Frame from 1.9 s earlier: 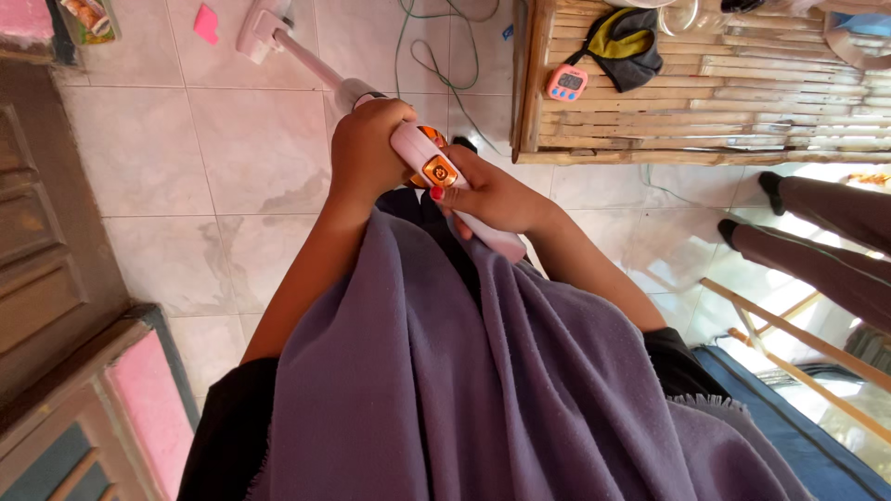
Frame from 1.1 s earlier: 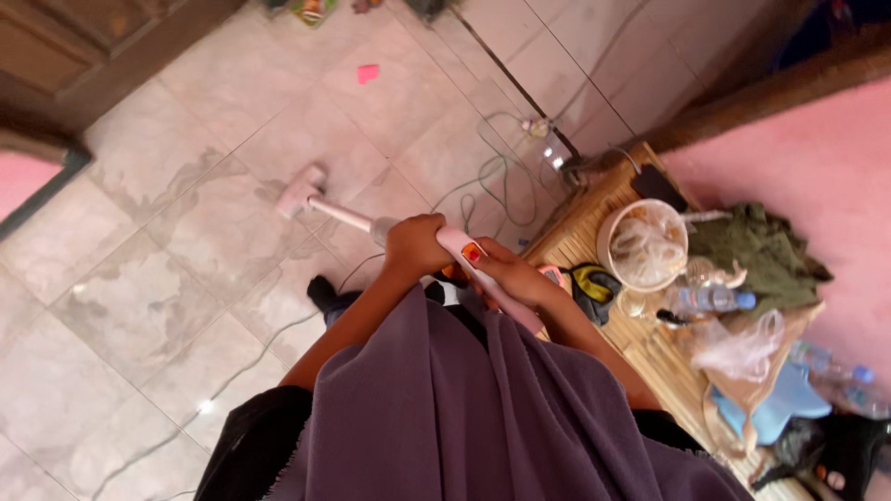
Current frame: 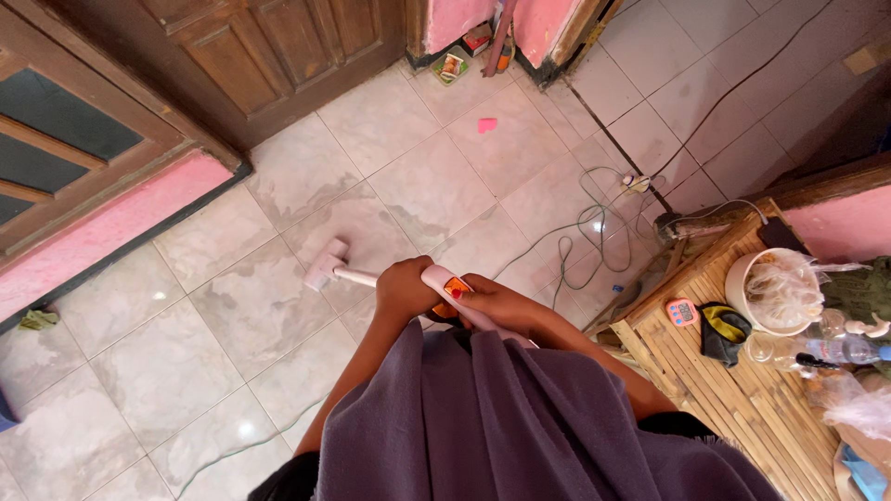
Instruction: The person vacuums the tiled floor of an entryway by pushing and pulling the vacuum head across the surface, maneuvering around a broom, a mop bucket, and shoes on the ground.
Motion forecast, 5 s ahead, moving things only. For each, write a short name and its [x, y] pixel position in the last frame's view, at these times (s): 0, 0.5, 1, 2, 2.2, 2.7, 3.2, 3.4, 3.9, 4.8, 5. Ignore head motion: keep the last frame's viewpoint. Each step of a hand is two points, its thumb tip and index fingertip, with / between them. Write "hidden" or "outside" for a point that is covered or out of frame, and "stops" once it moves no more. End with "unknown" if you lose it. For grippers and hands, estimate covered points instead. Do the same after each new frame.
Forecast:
white stick vacuum cleaner: [381, 284] [428, 282] [611, 285] [524, 305] [453, 316] [322, 350] [253, 323] [215, 300] [131, 302] outside outside
left hand: [442, 285]/[434, 275] [488, 279]/[473, 267] [679, 307]/[661, 284] [596, 320]/[605, 286] [488, 320]/[481, 281] [379, 322]/[360, 307] [310, 283]/[298, 269] [272, 260]/[259, 252] [200, 256]/[180, 244] outside outside
right hand: [453, 294]/[445, 295] [504, 281]/[494, 293] [710, 326]/[689, 304] [608, 328]/[573, 299] [544, 321]/[514, 304] [407, 350]/[380, 334] [331, 294]/[311, 284] [302, 256]/[291, 248] [181, 254]/[179, 252] outside outside

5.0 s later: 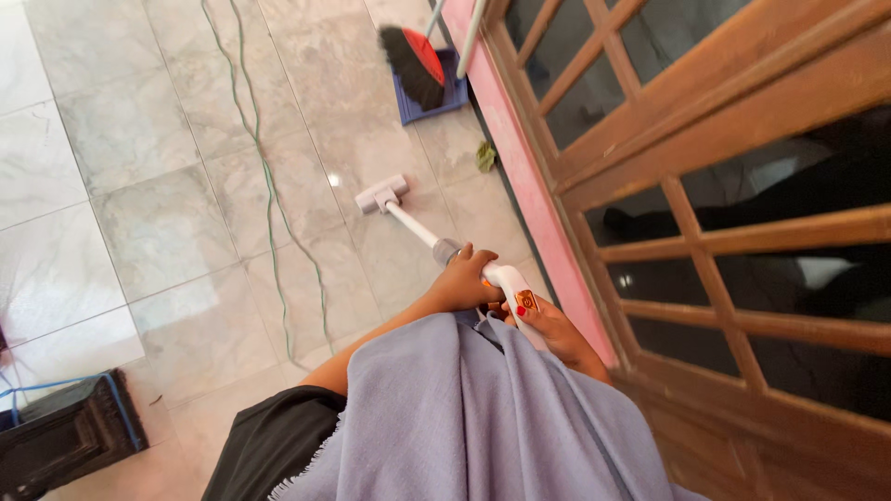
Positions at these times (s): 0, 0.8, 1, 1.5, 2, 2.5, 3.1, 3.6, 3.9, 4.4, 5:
white stick vacuum cleaner: [445, 252] [417, 116] [374, 84] [306, 23] outside outside outside outside outside outside outside
left hand: [498, 292]/[492, 253] [478, 145]/[466, 116] [436, 105]/[426, 79] [378, 49]/[377, 36] [370, 10]/outside outside outside outside outside outside outside
right hand: [520, 308]/[505, 306] [501, 123]/[484, 144] [451, 81]/[440, 104] [375, 7]/[368, 36] outside outside outside outside outside outside outside

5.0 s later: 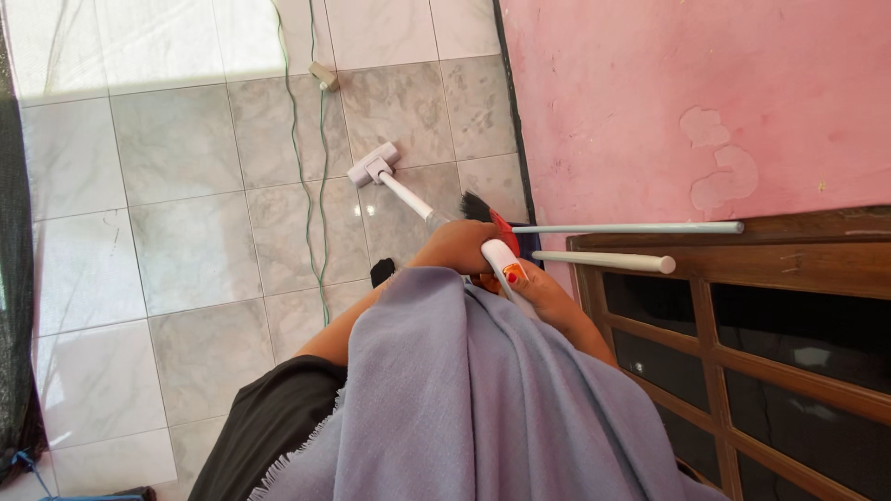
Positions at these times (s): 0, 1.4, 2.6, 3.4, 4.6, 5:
white stick vacuum cleaner: [439, 223] [125, 59] outside outside outside outside
left hand: [501, 264]/[495, 250] [201, 44]/[187, 31] outside outside outside outside
right hand: [515, 270]/[498, 271] [199, 41]/[213, 55] outside outside outside outside

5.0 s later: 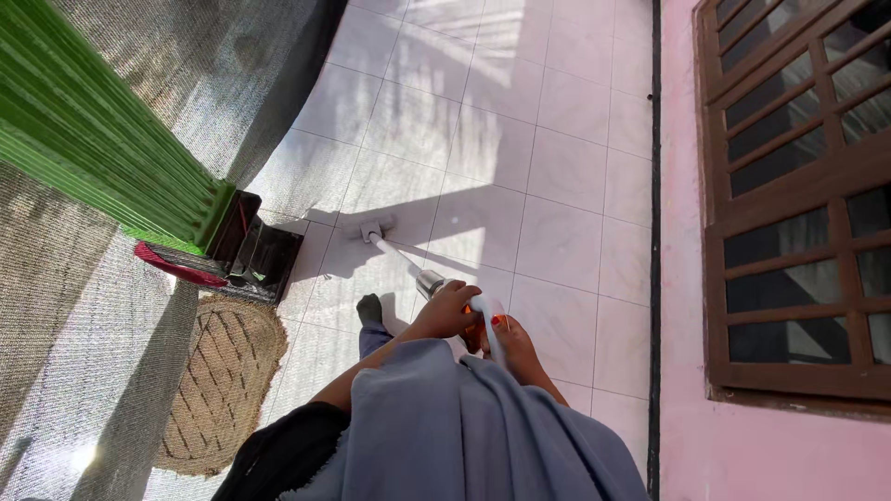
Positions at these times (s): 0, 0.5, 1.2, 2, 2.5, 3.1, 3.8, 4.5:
white stick vacuum cleaner: [430, 283] [388, 134] [412, 32] outside outside outside outside outside
left hand: [477, 318]/[478, 292] [427, 162]/[431, 147] [450, 52]/[449, 41] outside outside outside outside outside
right hand: [497, 319]/[486, 328] [440, 153]/[432, 167] [464, 38]/[457, 56] outside outside outside outside outside

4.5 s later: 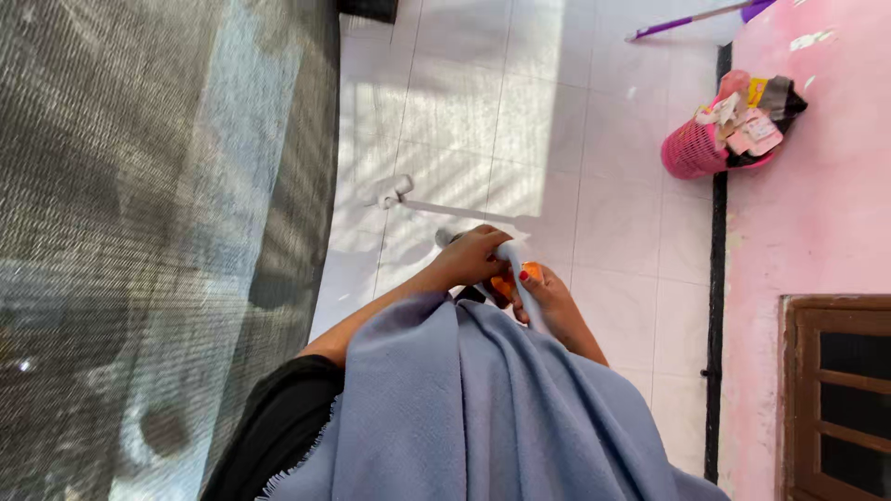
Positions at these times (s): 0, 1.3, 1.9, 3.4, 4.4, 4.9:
white stick vacuum cleaner: [448, 239] [666, 221] [729, 124] outside outside outside
left hand: [504, 271]/[512, 247] [687, 276]/[703, 267] [745, 173]/[753, 166] outside outside outside
right hand: [522, 274]/[513, 280] [691, 292]/[675, 288] [767, 179]/[742, 181] outside/[784, 7] outside outside

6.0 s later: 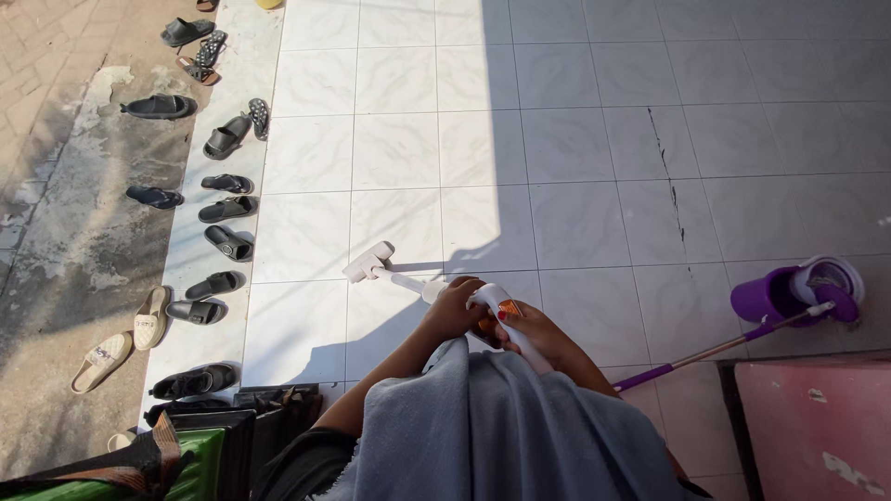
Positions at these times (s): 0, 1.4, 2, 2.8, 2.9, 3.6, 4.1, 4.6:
white stick vacuum cleaner: [434, 292] [769, 208] [828, 175] [869, 223] [869, 227] outside outside [792, 157]
left hand: [483, 310]/[484, 286] [781, 265]/[788, 254] [806, 221]/[823, 223] [865, 277]/[873, 267] [879, 281]/[878, 273] outside [875, 181]/[880, 184] [750, 190]/[756, 192]
right hand: [501, 310]/[492, 316] [824, 259]/[805, 259] [852, 202]/[837, 210] [888, 273]/[867, 276] outside/[865, 286] outside outside [776, 166]/[756, 177]

